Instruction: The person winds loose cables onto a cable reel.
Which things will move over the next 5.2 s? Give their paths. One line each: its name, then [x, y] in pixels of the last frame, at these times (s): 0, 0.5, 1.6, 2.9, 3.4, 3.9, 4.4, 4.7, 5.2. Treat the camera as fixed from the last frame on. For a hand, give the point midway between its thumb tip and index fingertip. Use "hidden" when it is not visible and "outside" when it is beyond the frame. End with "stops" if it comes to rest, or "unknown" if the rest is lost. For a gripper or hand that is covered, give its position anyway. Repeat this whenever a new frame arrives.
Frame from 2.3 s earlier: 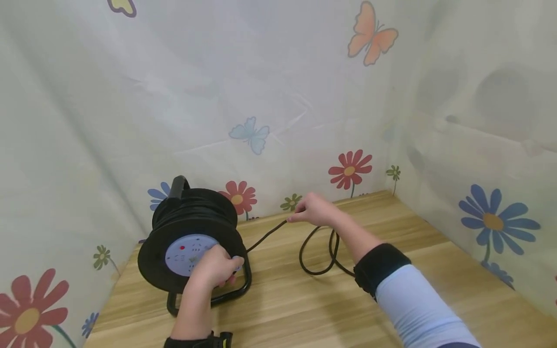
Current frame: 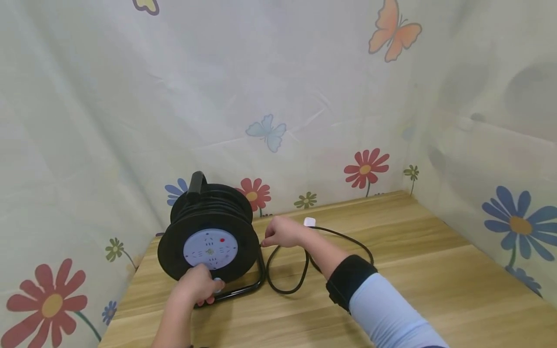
black cable with white plug: [306, 259] [309, 259] [342, 247] [342, 247] [336, 248] [324, 249] [314, 250] [308, 248] [295, 246]
left hand: [225, 285] [225, 286] [218, 287] [207, 288] [195, 287] [186, 280] [178, 269] [178, 257] [183, 240]
right hand: [272, 244] [290, 237] [345, 202] [338, 203] [324, 205] [309, 208] [295, 211] [284, 216] [268, 226]

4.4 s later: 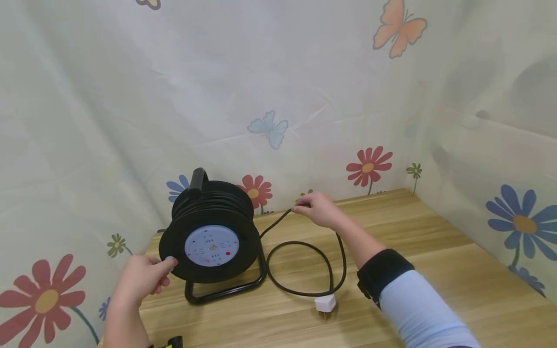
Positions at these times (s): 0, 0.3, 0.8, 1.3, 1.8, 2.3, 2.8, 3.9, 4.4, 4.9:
black cable with white plug: [316, 248] [310, 246] [297, 244] [295, 244] [303, 245] [310, 247] [333, 261] [369, 195] [361, 196] [358, 195]
left hand: [180, 266] [179, 255] [185, 238] [188, 232] [192, 228] [191, 230] [191, 231] [190, 233] [188, 229] [197, 226]
right hand: [297, 209] [286, 214] [270, 223] [266, 227] [274, 230] [296, 231] [320, 225] [366, 197] [364, 198] [357, 198]

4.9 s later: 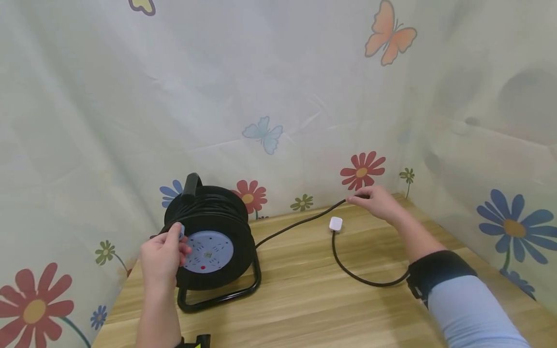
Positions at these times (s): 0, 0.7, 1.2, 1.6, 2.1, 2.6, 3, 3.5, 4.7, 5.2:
black cable with white plug: [352, 198] [345, 201] [335, 204] [328, 206] [318, 207] [311, 263] [303, 277] [297, 290] [318, 310] [356, 264]
left hand: [191, 230] [211, 228] [230, 227] [239, 229] [251, 233] [259, 246] [261, 257] [255, 270] [250, 270] [250, 268]
right hand: [351, 202] [344, 204] [331, 208] [324, 209] [312, 213] [294, 219] [280, 226] [271, 234] [287, 232] [314, 222]

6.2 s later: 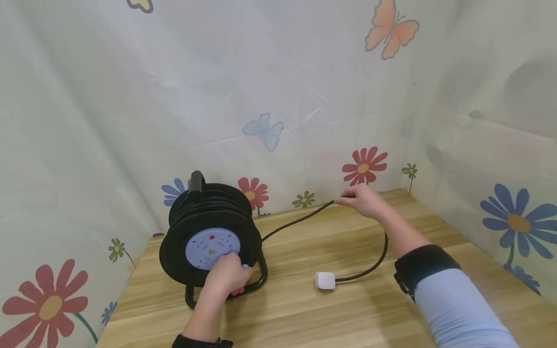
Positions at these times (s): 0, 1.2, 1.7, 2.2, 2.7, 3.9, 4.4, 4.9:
black cable with white plug: [385, 235] [354, 245] [335, 244] [319, 251] [306, 264] [335, 239] [322, 203] [334, 203]
left hand: [251, 270] [225, 285] [209, 287] [193, 286] [178, 275] stops
right hand: [340, 203] [310, 210] [297, 214] [283, 221] [269, 230] [300, 221] [321, 209] [351, 201]

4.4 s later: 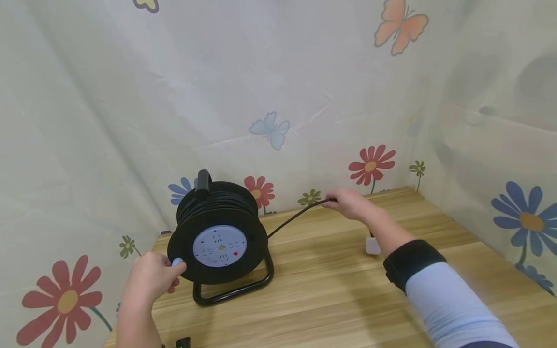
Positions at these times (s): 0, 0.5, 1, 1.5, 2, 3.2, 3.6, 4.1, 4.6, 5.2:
black cable with white plug: [329, 201] [341, 201] [343, 201] [344, 203] [338, 207] [314, 216] [308, 217] [294, 227] [279, 235] [283, 233]
left hand: [186, 270] [186, 271] [188, 270] [187, 269] [187, 262] [206, 229] [216, 227] [239, 226] [256, 230] [260, 233]
right hand: [328, 207] [358, 199] [366, 195] [366, 197] [358, 202] [319, 215] [311, 220] [296, 230] [282, 238] [291, 235]

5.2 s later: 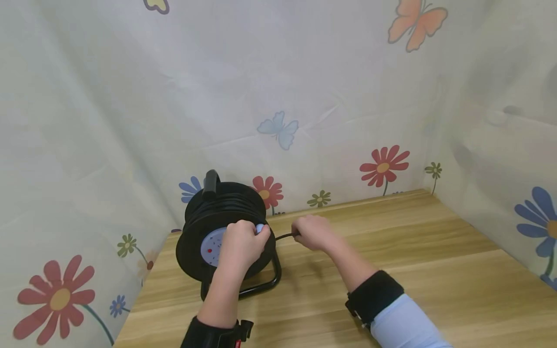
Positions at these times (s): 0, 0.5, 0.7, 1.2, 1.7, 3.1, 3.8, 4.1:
black cable with white plug: [290, 235] [296, 234] [294, 235] [283, 241] [280, 244] hidden hidden hidden
left hand: [266, 235] [272, 239] [275, 244] [272, 259] [267, 263] [244, 279] [222, 283] [215, 284]
right hand: [298, 237] [306, 237] [304, 237] [286, 242] [280, 248] [277, 206] [264, 212] [267, 217]

